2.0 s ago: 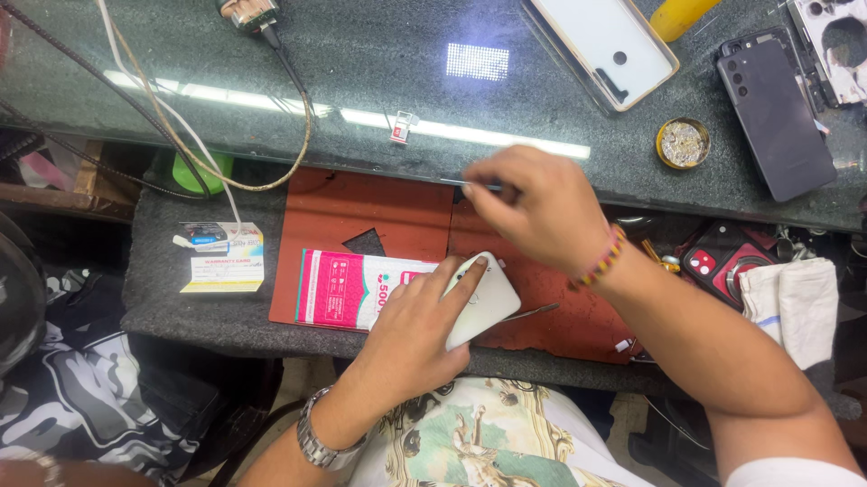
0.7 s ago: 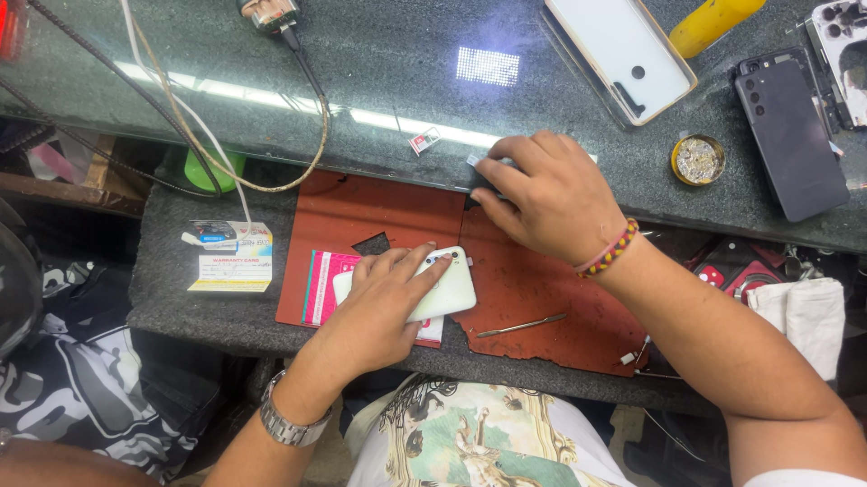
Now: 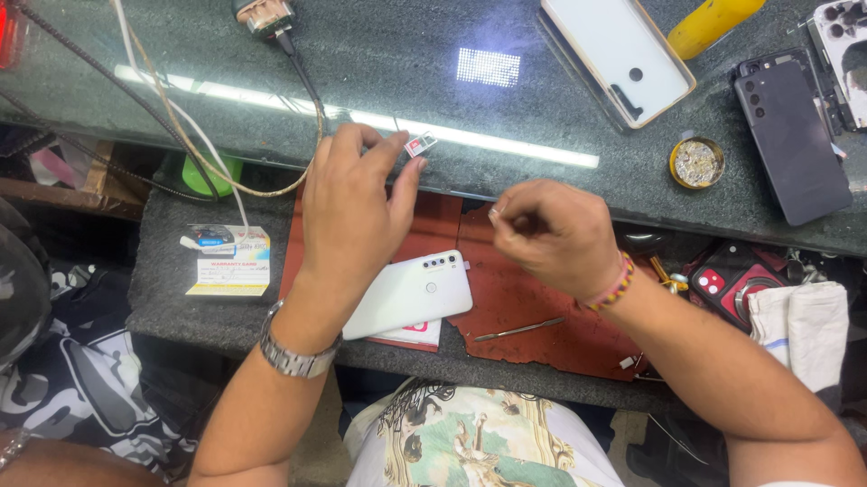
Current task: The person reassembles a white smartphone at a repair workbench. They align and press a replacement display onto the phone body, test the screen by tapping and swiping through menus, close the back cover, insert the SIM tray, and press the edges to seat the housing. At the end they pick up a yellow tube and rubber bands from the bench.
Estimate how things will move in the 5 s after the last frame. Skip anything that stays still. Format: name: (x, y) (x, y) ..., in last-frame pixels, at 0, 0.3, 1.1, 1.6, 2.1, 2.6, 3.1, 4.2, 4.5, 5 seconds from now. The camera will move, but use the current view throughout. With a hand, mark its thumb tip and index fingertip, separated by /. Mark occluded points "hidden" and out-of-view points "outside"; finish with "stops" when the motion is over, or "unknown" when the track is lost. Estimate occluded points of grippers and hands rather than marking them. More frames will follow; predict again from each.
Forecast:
SIM tray: (420, 143) (421, 142) (424, 156) (502, 256) (511, 285) (508, 295) (505, 298) (514, 330) (551, 308) (549, 304)
small SIM card: (494, 214) (531, 250) (515, 288) (520, 268) (515, 284) (514, 293) hidden hidden hidden hidden
left hand: (418, 166)/(405, 138) (421, 157)/(409, 136) (416, 161)/(400, 153) (490, 269)/(494, 258) (506, 298)/(512, 288) (506, 306)/(511, 297) (503, 306)/(488, 295) (513, 335)/(493, 312) (437, 327)/(424, 245) (424, 319)/(409, 263)
right hand: (495, 219)/(509, 217) (544, 246)/(530, 244) (525, 290)/(522, 279) (529, 277)/(531, 261) (523, 292)/(517, 275) (525, 304)/(522, 283) (520, 308)/(521, 297) (519, 345)/(504, 322) (556, 312)/(549, 289) (553, 311)/(551, 289)

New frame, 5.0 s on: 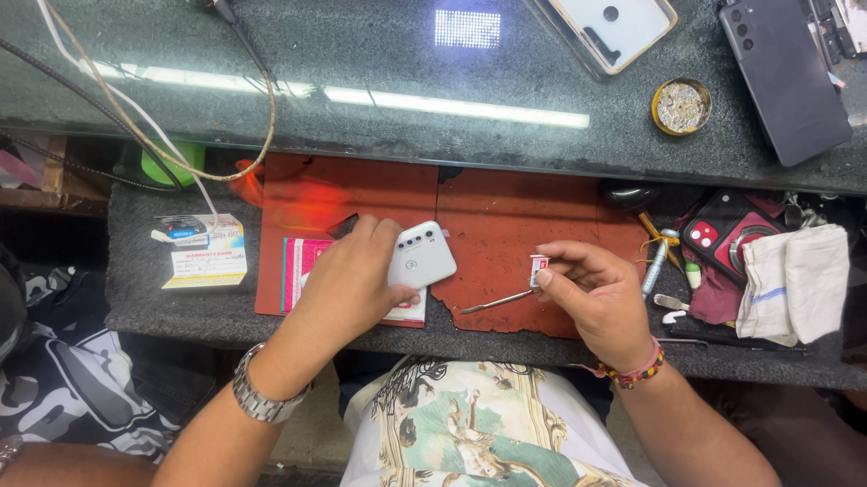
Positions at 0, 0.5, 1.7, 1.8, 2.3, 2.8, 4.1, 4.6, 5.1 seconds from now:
white smartphone: (404, 261) (447, 317) (482, 348) (477, 351) (511, 374) (503, 344) (495, 352) (496, 347) (494, 342)
replacement display with SKR film: hidden hidden (479, 363) (475, 365) (483, 366) (491, 368) (495, 372) (495, 367) (493, 363)
SIM tray: (539, 271) (568, 287) (557, 334) (571, 332) (595, 355) (560, 385) (546, 342) (539, 342) hidden
left hand: (414, 296)/(394, 239) (462, 320)/(465, 280) (478, 364)/(502, 336) (500, 371)/(510, 337) (513, 382)/(537, 352) (522, 371)/(522, 337) (536, 372)/(538, 350) (534, 366)/(537, 343) (536, 361)/(535, 343)
right hand: (545, 277)/(542, 255) (576, 296)/(576, 267) (567, 351)/(571, 315) (579, 344)/(587, 308) (607, 367)/(621, 326) (556, 388)/(585, 362) (546, 357)/(560, 330) (545, 354)/(553, 332) (548, 362)/(542, 336)

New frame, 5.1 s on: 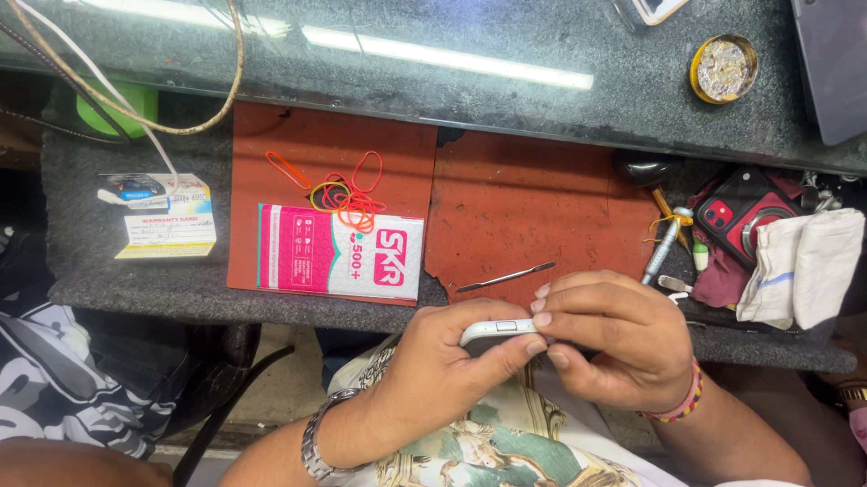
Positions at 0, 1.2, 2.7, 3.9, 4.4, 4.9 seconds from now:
white smartphone: (500, 331) (484, 324) (468, 332) (525, 349) (533, 365) (538, 359)
replacement display with SKR film: (490, 345) (485, 336) (467, 347) hidden hidden hidden
left hand: (536, 345)/(534, 324) (494, 327)/(498, 314) (472, 345)/(480, 311) (452, 373)/(434, 332) (454, 349)/(475, 326) (471, 347)/(480, 312)
right hand: (549, 346)/(544, 319) (575, 338)/(560, 299) (506, 383)/(540, 345) (577, 375)/(661, 343) (545, 414)/(649, 381) (568, 395)/(588, 341)

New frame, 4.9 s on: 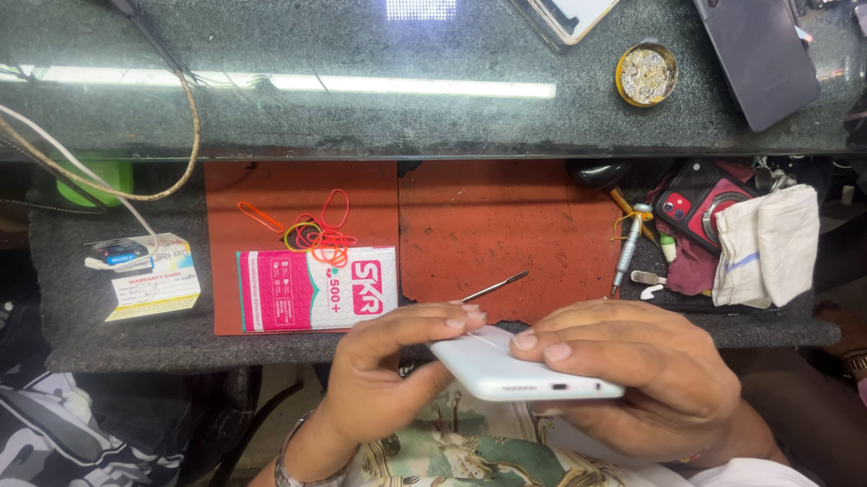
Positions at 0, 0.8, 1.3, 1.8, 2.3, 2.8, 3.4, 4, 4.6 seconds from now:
white smartphone: (515, 368) (473, 356) (474, 363) (515, 324) (518, 275) (523, 272) (533, 270) (517, 341) (486, 335)
replacement display with SKR film: hidden hidden hidden (515, 328) (518, 275) (523, 272) (533, 270) (517, 341) (486, 335)
left hand: (457, 364)/(459, 328) (435, 374)/(420, 320) (442, 380)/(424, 348) (451, 325)/(450, 291) (443, 287)/(469, 262) (445, 287)/(468, 259) (455, 281)/(475, 257) (491, 357)/(542, 351) (400, 266)/(529, 299)
right hand: (543, 401)/(550, 346) (539, 374)/(541, 326) (536, 372)/(550, 324) (590, 372)/(598, 243) (513, 343)/(601, 166) (522, 341)/(595, 176) (530, 335)/(620, 170) (573, 369)/(493, 219) (582, 309)/(512, 234)

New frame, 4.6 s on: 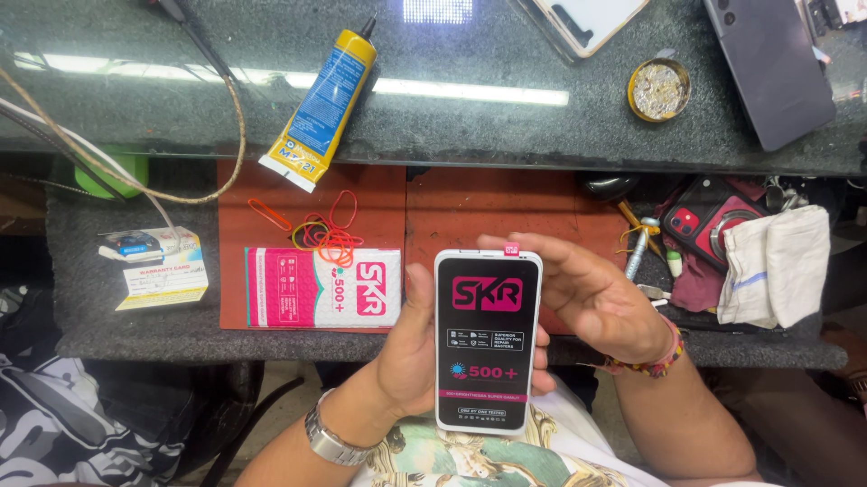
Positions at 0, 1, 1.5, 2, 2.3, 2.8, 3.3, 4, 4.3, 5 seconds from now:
white smartphone: (486, 342) (352, 304) (462, 297) (481, 268) (479, 266) (501, 272) (460, 316) (460, 301) (502, 309) (548, 309)
replacement display with SKR film: (486, 342) (352, 304) (465, 300) (513, 268) (510, 267) hidden hidden hidden hidden (537, 309)
thin metal pry tool: hidden (493, 281) (603, 252) (585, 256) stops
left hand: (405, 269)/(532, 308) (371, 299)/(373, 266) (489, 313)/(483, 273) (494, 302)/(514, 231) (486, 310)/(505, 225) (518, 316)/(486, 211) (481, 347)/(458, 252) (492, 346)/(451, 249) (522, 341)/(477, 258) (556, 341)/(506, 272)
right hand: (584, 321)/(517, 242) (525, 300)/(517, 281) (614, 264)/(624, 242) (570, 278)/(574, 252) (559, 277)/(567, 245) (543, 350)/(580, 223) (455, 374)/(430, 266) (503, 388)/(486, 305) (505, 391)/(532, 302) (580, 366)/(591, 301)

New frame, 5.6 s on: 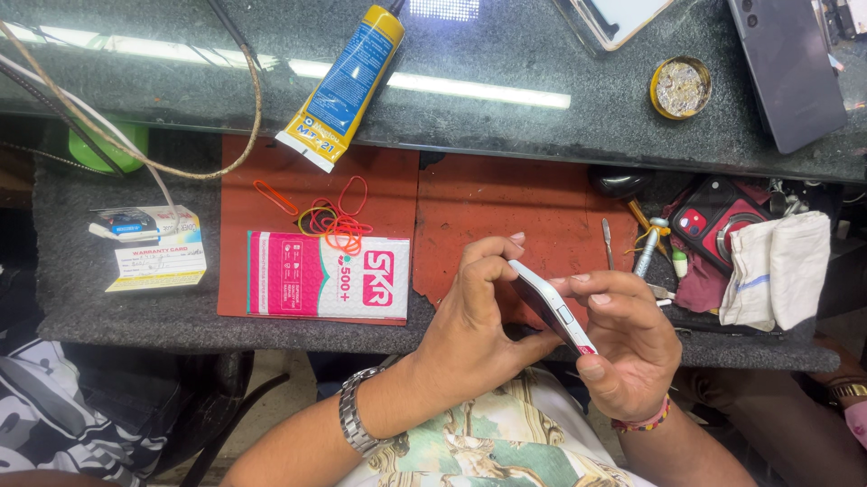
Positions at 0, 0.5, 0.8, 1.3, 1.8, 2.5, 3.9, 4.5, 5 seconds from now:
white smartphone: (553, 306) (547, 303) (542, 303) (545, 305) (577, 259) (495, 254) (513, 259) stops
replacement display with SKR film: (543, 307) (537, 307) (533, 307) (537, 317) (540, 310) (523, 258) (535, 253) stops
left hand: (561, 339)/(510, 268) (564, 348)/(498, 269) (562, 347)/(492, 271) (555, 342)/(501, 266) (551, 344)/(507, 248) (535, 298)/(542, 207) (548, 310)/(560, 204) (501, 317)/(482, 211) (416, 293)/(385, 228)
right hand: (587, 361)/(595, 298) (590, 353)/(592, 298) (585, 351)/(584, 303) (590, 342)/(583, 300) (627, 287)/(608, 246) (578, 257)/(546, 237) (590, 291)/(587, 195) (592, 278)/(577, 208) (589, 287)/(571, 226)

